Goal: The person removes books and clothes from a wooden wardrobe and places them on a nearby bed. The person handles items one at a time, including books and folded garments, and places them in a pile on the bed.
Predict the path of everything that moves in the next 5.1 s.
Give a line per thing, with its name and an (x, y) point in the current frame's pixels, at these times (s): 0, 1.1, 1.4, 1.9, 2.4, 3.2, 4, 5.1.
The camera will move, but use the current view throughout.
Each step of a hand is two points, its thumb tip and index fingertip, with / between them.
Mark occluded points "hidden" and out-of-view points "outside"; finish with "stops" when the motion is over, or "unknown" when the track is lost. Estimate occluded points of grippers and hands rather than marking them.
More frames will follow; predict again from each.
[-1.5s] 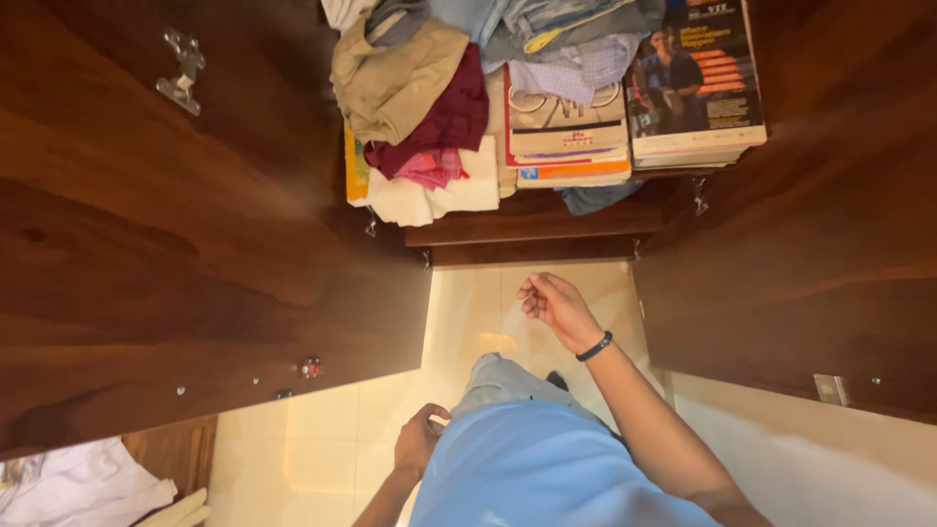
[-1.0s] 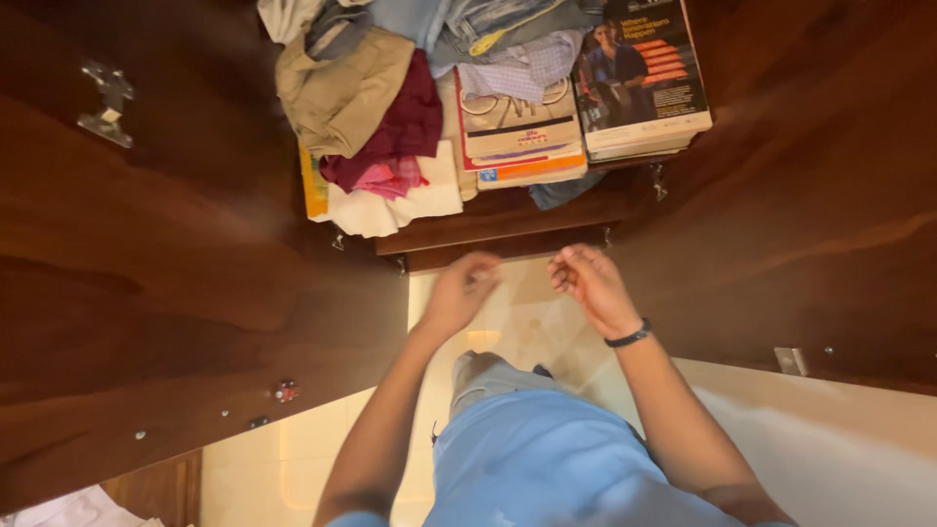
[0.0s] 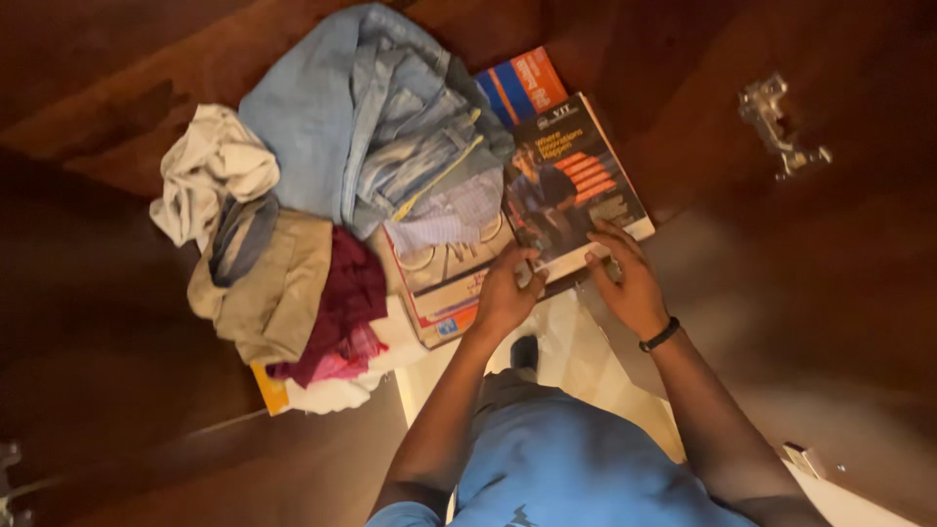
black VIT magazine: (574, 186) (559, 249) (533, 330) (481, 460) outside outside outside outside
left hand: (545, 270)/(535, 251) (540, 308)/(530, 281) (525, 412)/(500, 376) outside/(462, 523) outside outside outside outside
right hand: (589, 259)/(591, 236) (610, 277)/(624, 255) (595, 342)/(597, 304) (498, 478)/(478, 457) outside outside outside outside

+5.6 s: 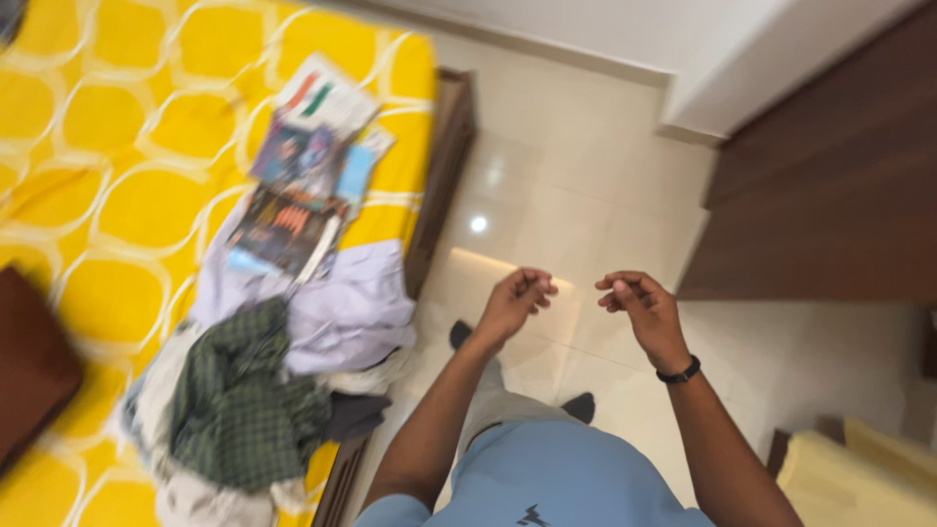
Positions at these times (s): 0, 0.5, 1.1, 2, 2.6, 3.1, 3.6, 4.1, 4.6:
left hand: (544, 282)/(548, 281) (802, 525)/outside outside outside outside outside outside outside outside
right hand: (618, 284)/(607, 280) outside outside outside outside outside outside outside outside

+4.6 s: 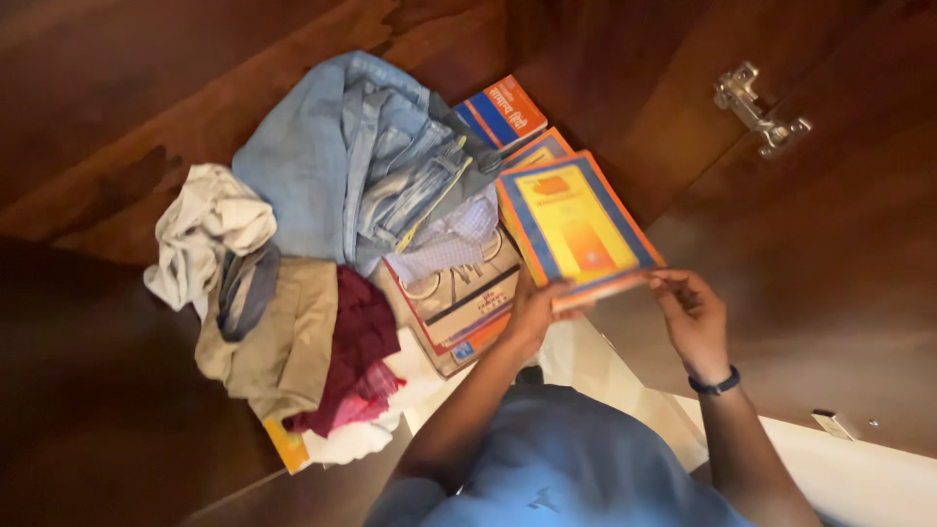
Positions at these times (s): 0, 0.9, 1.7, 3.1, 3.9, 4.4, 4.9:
yellow book with blue and orange border: (577, 230) (573, 503) outside outside outside outside outside
left hand: (571, 283)/(554, 253) outside/(531, 526) outside outside outside outside outside
right hand: (657, 287)/(655, 276) (619, 491)/(603, 461) outside outside outside outside outside

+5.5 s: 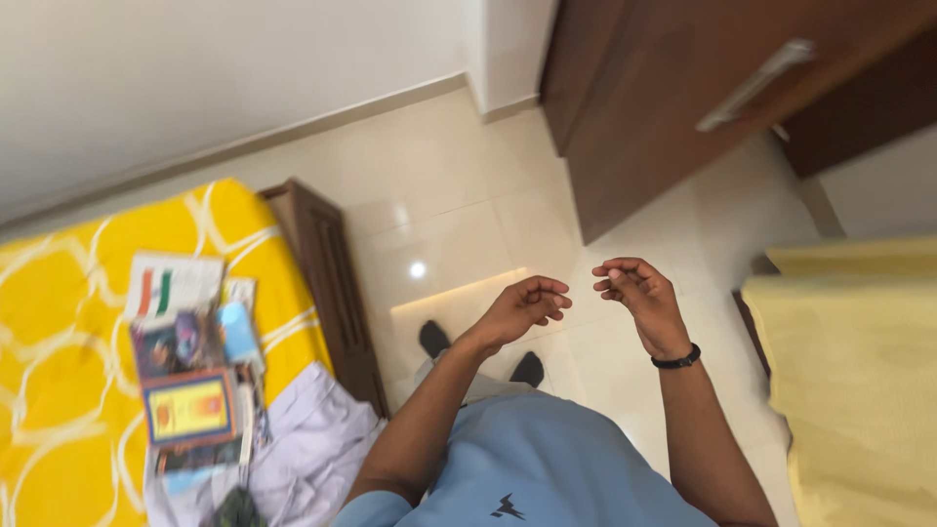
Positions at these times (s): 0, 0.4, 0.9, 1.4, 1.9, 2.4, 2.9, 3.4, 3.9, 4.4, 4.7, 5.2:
left hand: (555, 303)/(564, 294) (651, 303)/(657, 299) (740, 160)/(743, 160) (819, 48)/(813, 48) outside outside outside outside outside outside outside outside
right hand: (614, 274)/(606, 267) (739, 300)/(729, 292) (815, 162)/(807, 156) (902, 25)/(891, 22) outside outside outside outside outside outside outside outside

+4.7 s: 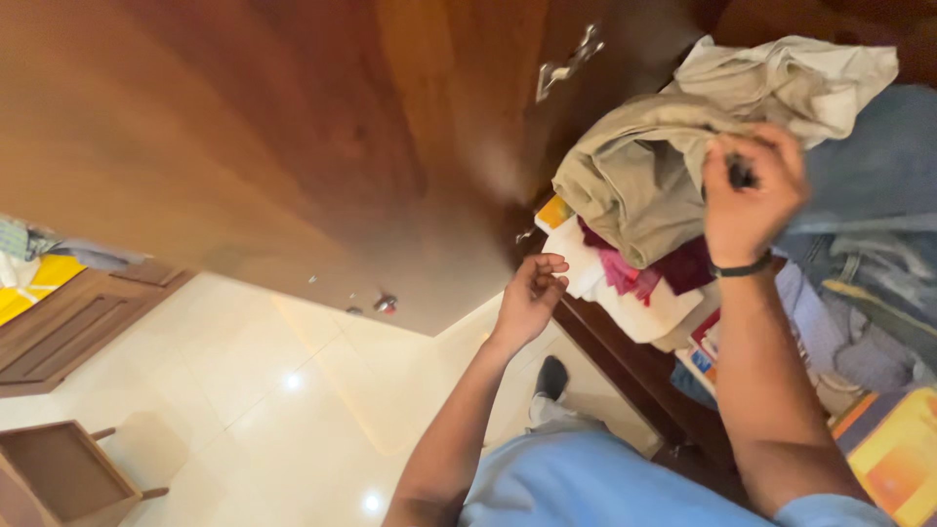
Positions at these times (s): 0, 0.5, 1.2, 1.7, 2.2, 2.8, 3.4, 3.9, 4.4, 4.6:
khaki trousers: (651, 173) (439, 364) (207, 383) (122, 319) outside outside outside outside outside outside
left hand: (564, 280)/(560, 260) (443, 441)/(430, 357) (249, 392)/(235, 374) (194, 338)/(170, 325) (105, 282)/(61, 263) (77, 238)/(69, 224) outside outside (46, 103)/(61, 91) (38, 108)/(56, 98)
right hand: (713, 154)/(724, 145) (413, 370)/(422, 370) (205, 349)/(200, 339) (169, 280)/(169, 274) (65, 227)/(70, 224) (21, 153)/(26, 151) outside outside (12, 69)/(27, 63) (8, 84)/(25, 81)

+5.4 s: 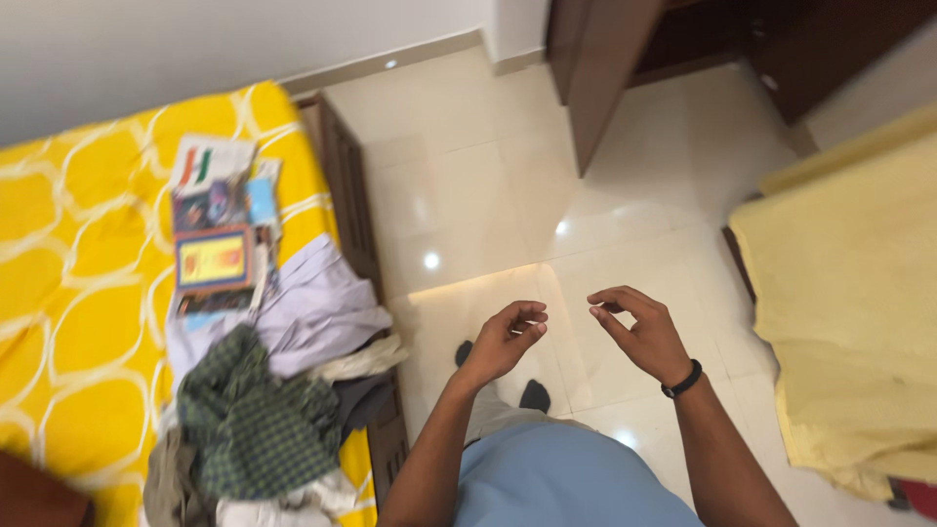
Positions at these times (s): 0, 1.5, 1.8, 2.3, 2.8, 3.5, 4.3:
left hand: (543, 326)/(544, 310) outside outside outside outside outside outside
right hand: (593, 311)/(591, 299) outside outside outside outside outside outside

